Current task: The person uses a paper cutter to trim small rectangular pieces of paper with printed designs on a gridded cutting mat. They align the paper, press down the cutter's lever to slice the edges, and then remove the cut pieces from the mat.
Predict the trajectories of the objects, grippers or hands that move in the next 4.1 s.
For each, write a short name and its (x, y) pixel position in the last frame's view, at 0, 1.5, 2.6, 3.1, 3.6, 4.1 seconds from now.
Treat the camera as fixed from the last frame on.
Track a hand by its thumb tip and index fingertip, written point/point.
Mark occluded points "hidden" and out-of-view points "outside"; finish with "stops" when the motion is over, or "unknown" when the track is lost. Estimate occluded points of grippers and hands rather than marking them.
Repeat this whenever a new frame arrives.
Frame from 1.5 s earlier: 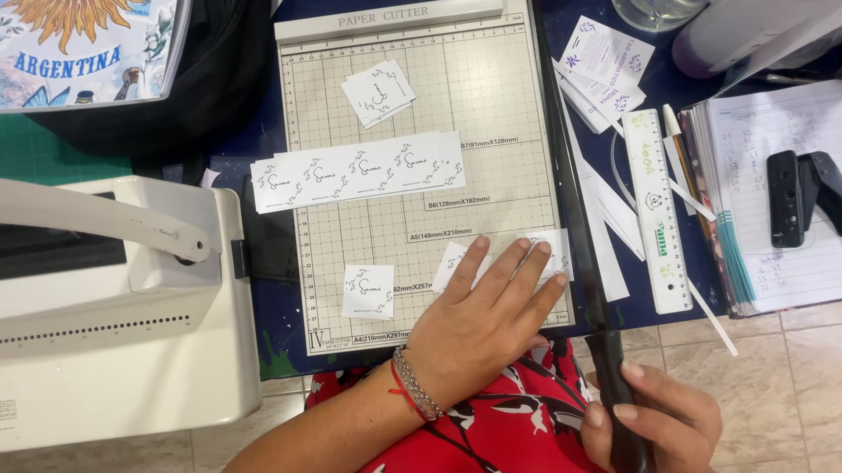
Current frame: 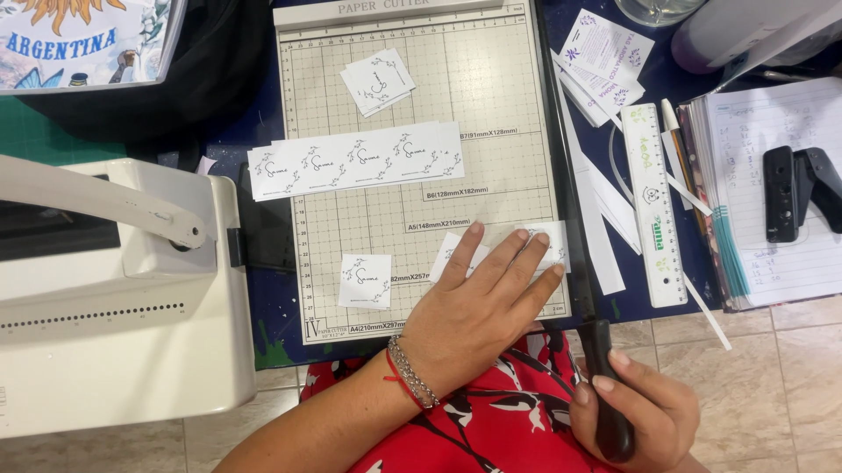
black paper cutter lever: (581, 263) (570, 244) (563, 235) stops
small square printed label: (366, 281) (366, 281) (362, 285) (361, 307) (456, 298) hidden
small square printed label: (458, 259) (458, 259) (459, 303) hidden hidden hidden
left hand: (535, 294)/(557, 268) (532, 300)/(555, 273) (405, 358)/(375, 278) (379, 340)/(383, 307) (443, 349)/(448, 328) (391, 333)/(354, 286)
right hand: (583, 391)/(604, 383) (569, 361)/(607, 356) (485, 336)/(445, 302) (598, 237)/(588, 205) (495, 296)/(455, 251) (475, 257)/(438, 215)

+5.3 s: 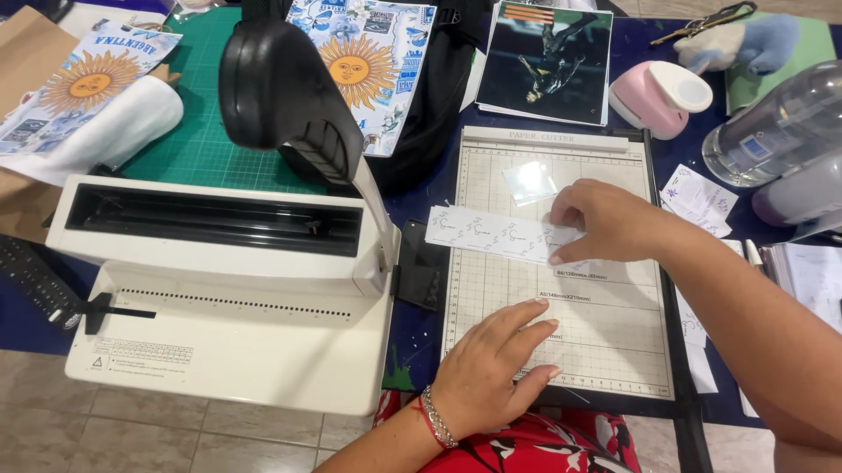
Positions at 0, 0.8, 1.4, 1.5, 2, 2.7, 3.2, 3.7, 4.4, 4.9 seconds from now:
black paper cutter lever: (671, 309) (671, 309) (671, 309) (671, 309) (671, 309) (679, 318) (737, 353) (725, 354) (698, 348) (690, 347)
long printed label strip: (507, 235) (525, 237) (585, 279) (597, 300) (625, 332) (585, 325) (581, 325) (622, 318) stops
left hand: (555, 368)/(553, 325) (558, 370)/(552, 322) (506, 314)/(464, 249) (514, 308)/(511, 276) (542, 330)/(519, 278) (619, 409)/(609, 342) (616, 416)/(610, 343) (671, 420)/(653, 333) (674, 418)/(661, 329) (676, 417)/(660, 329)
right hand: (553, 265)/(556, 227) (586, 229)/(570, 210) (671, 272)/(643, 252) (684, 297)/(661, 271) (721, 368)/(726, 321) outside/(692, 418) outside/(807, 466) outside/(779, 457) outside/(742, 459) (698, 471)/(730, 457)

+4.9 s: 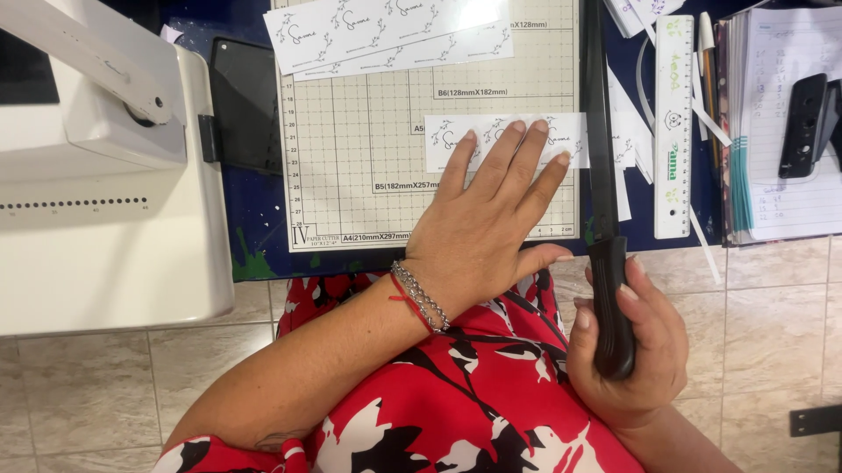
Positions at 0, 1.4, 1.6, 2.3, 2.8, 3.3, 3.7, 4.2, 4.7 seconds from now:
black paper cutter lever: (600, 171) (602, 171) (600, 166) (603, 166) (605, 163) (616, 152) (617, 128) (617, 128) (603, 150)
left hand: (575, 256)/(565, 154) (573, 254)/(567, 156) (570, 250)/(569, 156) (569, 246)/(572, 154) (567, 249)/(570, 156) (564, 247)/(566, 153) stops
right hand: (590, 310)/(625, 293) (570, 322)/(622, 280) (590, 310)/(623, 268) (597, 314)/(631, 267) (610, 319)/(644, 270) (655, 202)/(617, 172) (642, 172)/(587, 112) (631, 196)/(577, 121) (727, 261)/(600, 222)

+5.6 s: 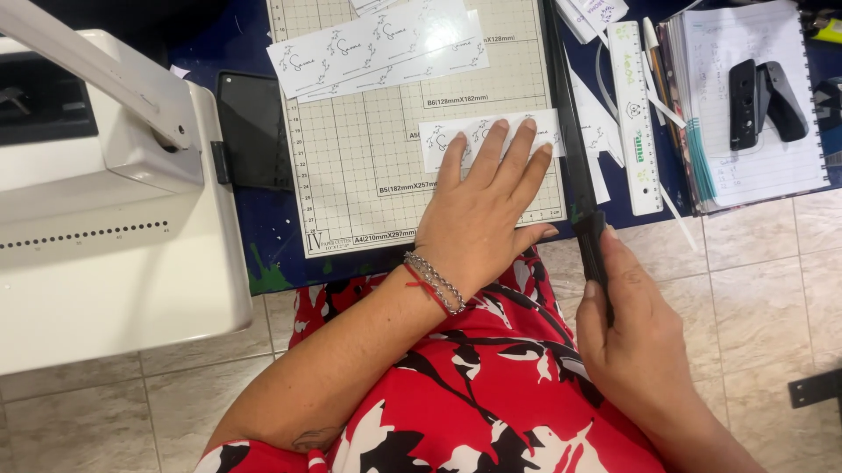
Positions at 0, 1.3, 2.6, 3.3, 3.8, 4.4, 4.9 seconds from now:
black paper cutter lever: (575, 151) (610, 139) (587, 150) (588, 147) (587, 149) (599, 142) (595, 139)
long printed label strip: (507, 138) (506, 138) (536, 131) (537, 130) (527, 129) (531, 131) (536, 133)
left hand: (555, 229)/(546, 144) (534, 246)/(504, 144) (565, 235)/(550, 140) (566, 233)/(552, 140) (564, 234)/(551, 140) (566, 231)/(529, 119) (562, 235)/(532, 133)
right hand: (593, 293)/(609, 233) (628, 287)/(672, 239) (594, 282)/(618, 248) (597, 283)/(619, 246) (597, 283)/(618, 244) (612, 287)/(653, 242) (612, 287)/(641, 242)

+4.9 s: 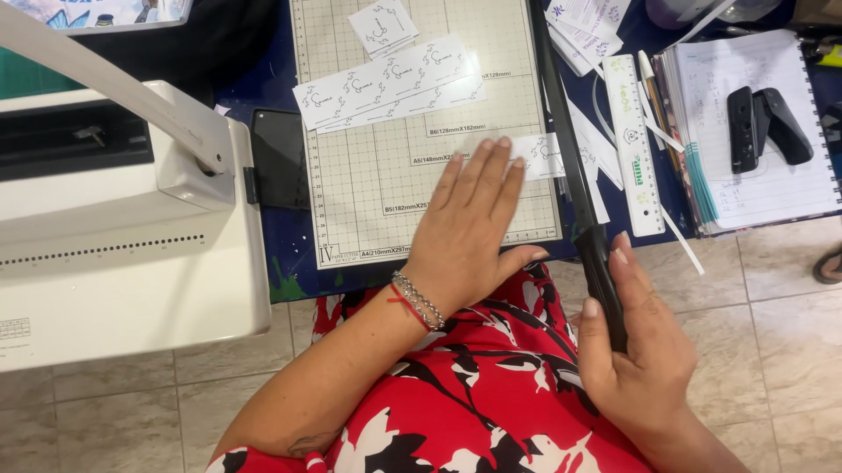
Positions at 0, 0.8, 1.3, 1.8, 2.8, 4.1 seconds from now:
long printed label strip: (520, 159) (522, 155) (525, 156) (525, 156) (525, 156) (537, 148)
left hand: (552, 253)/(521, 159) (597, 268)/(570, 183) (514, 290)/(505, 295) (516, 302)/(492, 297) (454, 249)/(471, 238) (557, 255)/(537, 164)
right hand: (596, 302)/(618, 259) (599, 306)/(636, 240) (593, 310)/(636, 242) (591, 306)/(632, 240) (589, 303)/(629, 242) (586, 299)/(604, 251)

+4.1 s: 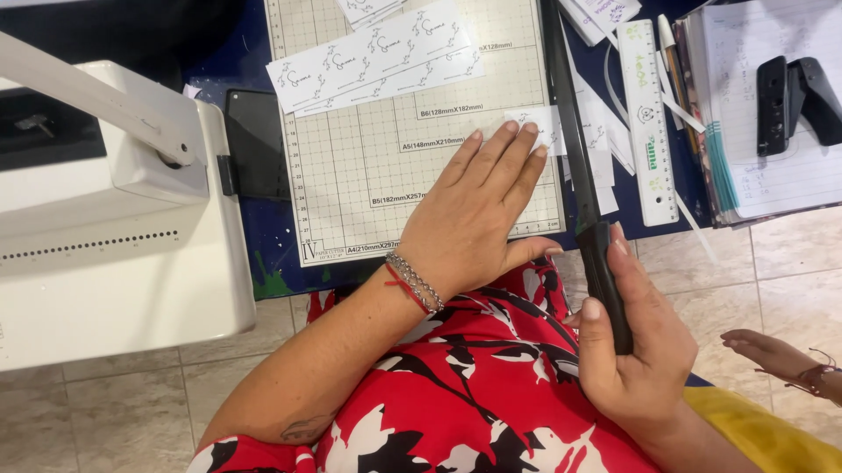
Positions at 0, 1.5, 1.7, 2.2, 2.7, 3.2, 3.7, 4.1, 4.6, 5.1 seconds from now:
black paper cutter lever: (579, 164) (577, 166) (576, 166) (578, 163) (581, 157) (578, 139) (571, 140) (554, 153) stops
small square printed label: hidden hidden hidden hidden (601, 133) (601, 133) (601, 133) (595, 150) (575, 149) (619, 172)
left hand: (564, 251)/(543, 149) (568, 250)/(544, 146) (568, 251)/(544, 146) (565, 250)/(546, 146) (560, 221)/(545, 146) (554, 209)/(554, 144) (550, 209)/(554, 143) (540, 203)/(543, 151) (547, 207)/(541, 146) (550, 206)/(540, 150)
right hand: (594, 301)/(616, 249) (594, 298)/(610, 250) (595, 299)/(613, 250) (595, 298)/(616, 247) (587, 301)/(612, 248) (566, 299)/(599, 238) (567, 294)/(584, 236) (572, 168)/(572, 131) (570, 173)/(562, 132) (610, 183)/(605, 148)

